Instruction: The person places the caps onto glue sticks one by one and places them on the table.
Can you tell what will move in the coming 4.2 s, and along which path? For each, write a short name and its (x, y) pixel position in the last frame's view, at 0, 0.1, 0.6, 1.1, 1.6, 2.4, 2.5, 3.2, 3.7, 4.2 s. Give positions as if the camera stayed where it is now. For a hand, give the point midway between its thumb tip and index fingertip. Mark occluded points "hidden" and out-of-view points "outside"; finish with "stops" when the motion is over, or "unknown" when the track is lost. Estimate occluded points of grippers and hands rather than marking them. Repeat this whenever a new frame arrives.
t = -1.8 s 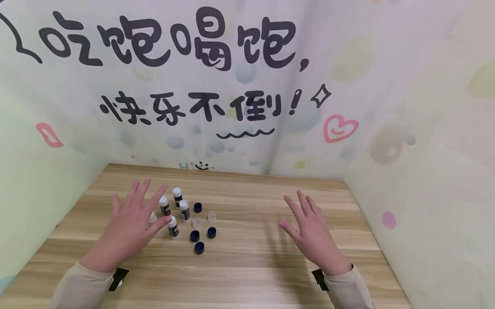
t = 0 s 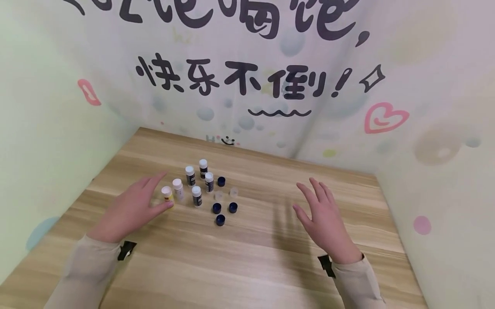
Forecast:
left hand: (170, 188) (170, 188) (167, 194) (170, 197) (169, 196) (169, 196) (170, 196) (170, 199) stops
right hand: (295, 195) (294, 195) (285, 195) (276, 197) (271, 198) (257, 196) (253, 197) (235, 203) (231, 206) (231, 208)

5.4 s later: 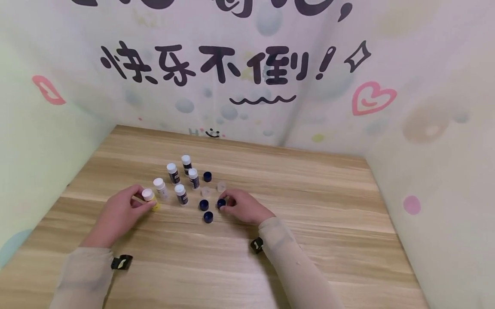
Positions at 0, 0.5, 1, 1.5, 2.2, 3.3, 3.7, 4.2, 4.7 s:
yellow glue stick: (151, 199) (152, 199) (152, 201) (151, 201) (151, 201) (146, 202) (145, 198) (142, 185) (160, 184)
dark blue glue stick cap: (221, 203) (222, 203) (222, 205) (222, 205) (222, 205) (223, 203) (230, 193) (247, 177) (258, 172)
left hand: (152, 203) (154, 202) (155, 202) (154, 203) (153, 207) (150, 205) (149, 200) (147, 188) (166, 187)
right hand: (219, 205) (220, 206) (221, 207) (221, 207) (220, 208) (221, 204) (227, 196) (244, 180) (254, 173)

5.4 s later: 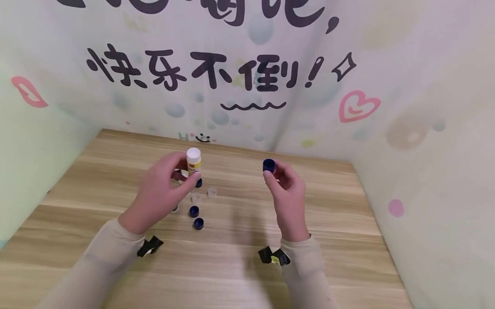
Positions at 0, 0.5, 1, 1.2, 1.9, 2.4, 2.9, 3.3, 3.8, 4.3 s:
yellow glue stick: (194, 164) (211, 163) (210, 165) (209, 165) (210, 168) (211, 167) (214, 169) (214, 170) (216, 172) (217, 174)
dark blue glue stick cap: (268, 166) (273, 160) (273, 159) (272, 160) (272, 160) (270, 160) (266, 161) (265, 161) (263, 161) (259, 162)
left hand: (197, 169) (214, 167) (213, 170) (212, 170) (213, 172) (213, 174) (216, 176) stops

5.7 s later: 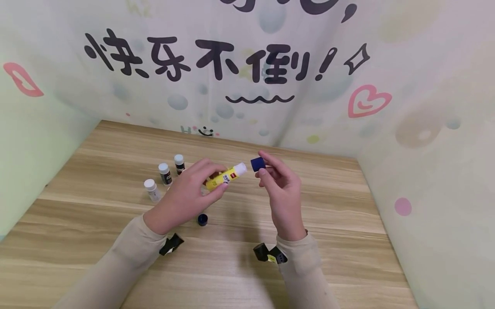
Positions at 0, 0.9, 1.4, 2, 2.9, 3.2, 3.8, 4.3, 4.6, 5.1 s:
yellow glue stick: (226, 177) (225, 179) (226, 180) (233, 185) (235, 189) (234, 190) (233, 191) (234, 194) stops
dark blue glue stick cap: (258, 164) (247, 169) (246, 170) (238, 169) (239, 166) (239, 167) (235, 168) (235, 171) stops
left hand: (227, 180) (228, 181) (230, 183) (236, 175) (238, 187) (238, 187) (238, 188) (238, 192) (238, 195) (238, 197)
right hand: (258, 161) (246, 167) (245, 167) (238, 169) (236, 171) (235, 171) (232, 174) (232, 177) stops

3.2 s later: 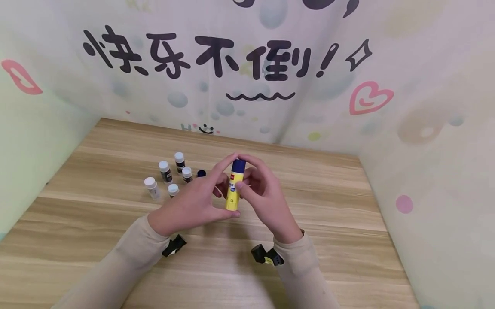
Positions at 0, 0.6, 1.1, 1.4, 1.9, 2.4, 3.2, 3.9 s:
dark blue glue stick cap: (239, 166) (236, 166) (235, 169) (236, 171) (234, 173) (232, 170) (233, 172) (229, 171)
left hand: (238, 185) (238, 187) (239, 191) (238, 193) (238, 195) (235, 192) (241, 189) (243, 196)
right hand: (235, 170) (232, 173) (232, 176) (233, 178) (232, 179) (229, 173) (227, 174) (227, 181)

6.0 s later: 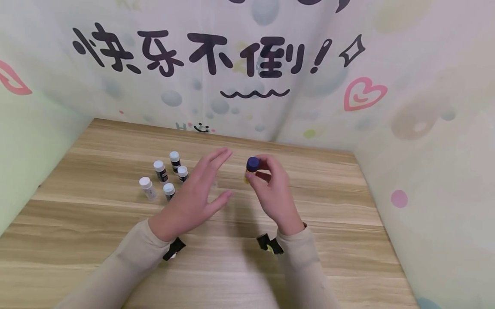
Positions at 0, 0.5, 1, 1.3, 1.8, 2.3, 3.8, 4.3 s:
yellow glue stick: (250, 176) (272, 172) (280, 174) (282, 179) stops
dark blue glue stick cap: (253, 164) (278, 161) (286, 163) (287, 168) (288, 172) stops
left hand: (230, 172) (205, 152) (192, 147) (194, 152) (189, 149) (180, 146) (148, 183) (147, 189)
right hand: (248, 167) (272, 162) (281, 164) (282, 170) (285, 173) (285, 173) (205, 209) (199, 221)

